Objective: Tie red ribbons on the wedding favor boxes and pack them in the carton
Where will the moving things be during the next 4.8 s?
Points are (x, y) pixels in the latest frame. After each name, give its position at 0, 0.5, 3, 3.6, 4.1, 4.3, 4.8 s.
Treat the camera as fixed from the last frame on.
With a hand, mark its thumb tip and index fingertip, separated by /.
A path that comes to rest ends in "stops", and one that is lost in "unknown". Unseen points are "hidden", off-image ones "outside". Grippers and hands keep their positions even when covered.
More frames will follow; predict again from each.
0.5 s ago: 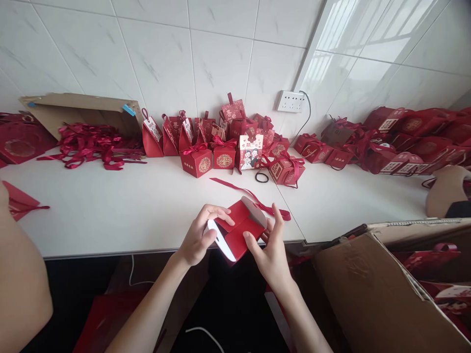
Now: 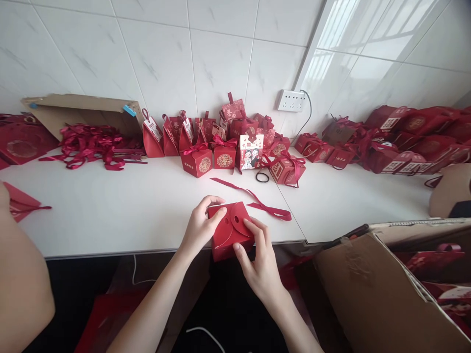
red satin ribbon: (260, 204) (259, 204) (158, 275) (191, 291) (190, 290) (190, 288) (197, 263)
left hand: (226, 206)/(224, 205) (223, 227)/(213, 201) (117, 189)/(126, 195) (204, 218)/(206, 221) (210, 212)/(213, 216) (211, 211)/(214, 213) (228, 189)/(234, 191)
right hand: (238, 243)/(244, 220) (271, 218)/(269, 204) (263, 262)/(266, 270) (229, 207)/(222, 206) (225, 202)/(220, 210) (224, 204)/(222, 213) (234, 183)/(231, 193)

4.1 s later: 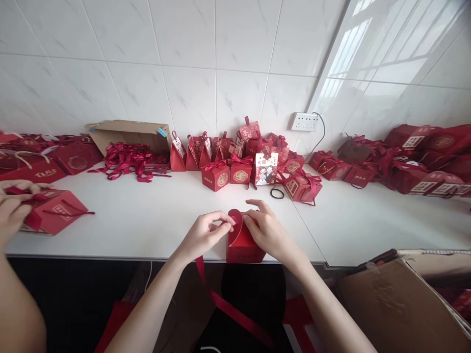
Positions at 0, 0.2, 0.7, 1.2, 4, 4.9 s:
red favor box with rounded flaps: (245, 238) (245, 238) (250, 238) (250, 238) (250, 240) (254, 245)
red satin ribbon: (215, 297) (214, 296) (221, 272) (232, 256) (258, 215) (256, 179)
left hand: (232, 224)/(234, 227) (233, 223)/(235, 225) (250, 204)/(254, 205) (255, 172)/(248, 181) unknown
right hand: (245, 215)/(240, 222) (244, 217)/(241, 225) (255, 198)/(252, 207) (262, 197)/(266, 189) (334, 139)/(330, 150) (293, 130)/(297, 129)

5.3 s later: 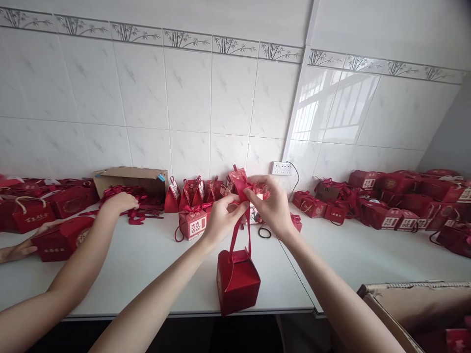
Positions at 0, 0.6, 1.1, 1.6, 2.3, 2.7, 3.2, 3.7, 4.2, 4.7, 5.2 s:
red satin ribbon: (238, 222) (232, 219) (240, 221) (234, 224) (242, 249) (242, 257) (245, 265) (241, 253) (245, 246) (253, 248) (250, 256)
left hand: (252, 203)/(249, 205) (238, 198)/(236, 202) (247, 207)/(242, 213) (242, 213)/(239, 217) (202, 237)/(197, 242) (195, 253)/(186, 264) (186, 261)/(179, 268) (236, 206)/(233, 210) (249, 197)/(247, 202) (250, 260)/(247, 262) (245, 263)/(242, 266)
right hand: (247, 190)/(250, 182) (242, 216)/(241, 219) (234, 222)/(240, 217) (240, 219)/(237, 217) (285, 237)/(290, 234) (295, 255)/(299, 252) (297, 270)/(302, 269) (267, 209)/(277, 199) (254, 203)/(261, 185) (260, 209)/(265, 197) (287, 215)/(296, 205)

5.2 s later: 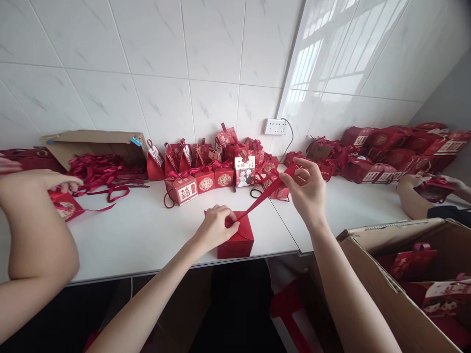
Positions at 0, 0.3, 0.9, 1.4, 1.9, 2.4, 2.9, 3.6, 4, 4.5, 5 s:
red satin ribbon: (241, 217) (240, 220) (236, 223) (238, 224) (239, 224) (238, 222) (239, 222) (238, 218) (238, 224) (238, 229) (240, 231)
left hand: (237, 223)/(234, 226) (237, 224)/(235, 227) (231, 222)/(234, 224) (233, 224)/(235, 225) (234, 223)/(235, 227) (233, 220)/(235, 224) (233, 219)/(234, 223) (231, 217)/(231, 217) (222, 221)/(215, 231) (220, 228)/(212, 238) (216, 236)/(207, 242)
right hand: (281, 174)/(291, 162) (294, 189)/(307, 180) (240, 222)/(238, 225) (243, 224)/(241, 228) (244, 223)/(242, 228) (243, 223)/(242, 226) (245, 221)/(242, 226) (247, 217)/(249, 219) (249, 219)/(252, 231) (253, 225)/(261, 235) (259, 231)/(269, 239)

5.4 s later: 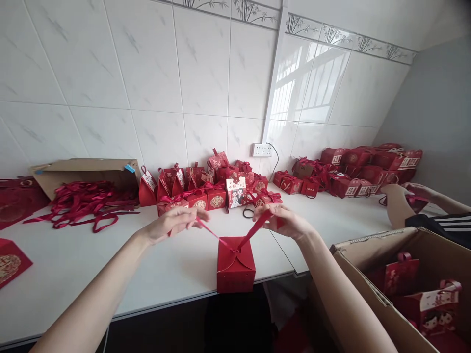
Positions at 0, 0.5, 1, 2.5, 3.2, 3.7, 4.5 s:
red favor box with rounded flaps: (236, 265) (236, 268) (237, 265) (231, 273) (225, 274) stops
red satin ribbon: (238, 248) (237, 241) (239, 252) (232, 257) (217, 259) (224, 256) (223, 251)
left hand: (199, 218)/(186, 232) (228, 199)/(238, 194) (193, 202)/(189, 214) (215, 259)/(204, 270) (202, 271)/(204, 274) (222, 253)/(224, 258) (222, 256)/(222, 257)
right hand: (268, 208)/(266, 215) (269, 188)/(246, 194) (284, 206)/(287, 228) (234, 247)/(234, 256) (225, 250)/(217, 253) (224, 253)/(228, 246) (226, 251)/(237, 254)

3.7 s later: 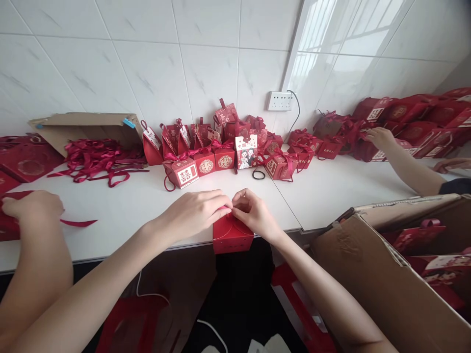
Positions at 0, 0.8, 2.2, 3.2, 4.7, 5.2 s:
left hand: (228, 210)/(230, 214) (228, 212)/(229, 213) (230, 203)/(236, 214) (226, 220)/(226, 224) (221, 212)/(213, 226) (222, 213)/(215, 224)
right hand: (230, 209)/(235, 203) (233, 208)/(244, 211) (240, 213)/(237, 216) (250, 215)/(259, 231) (245, 212)/(253, 224) (251, 212)/(258, 224)

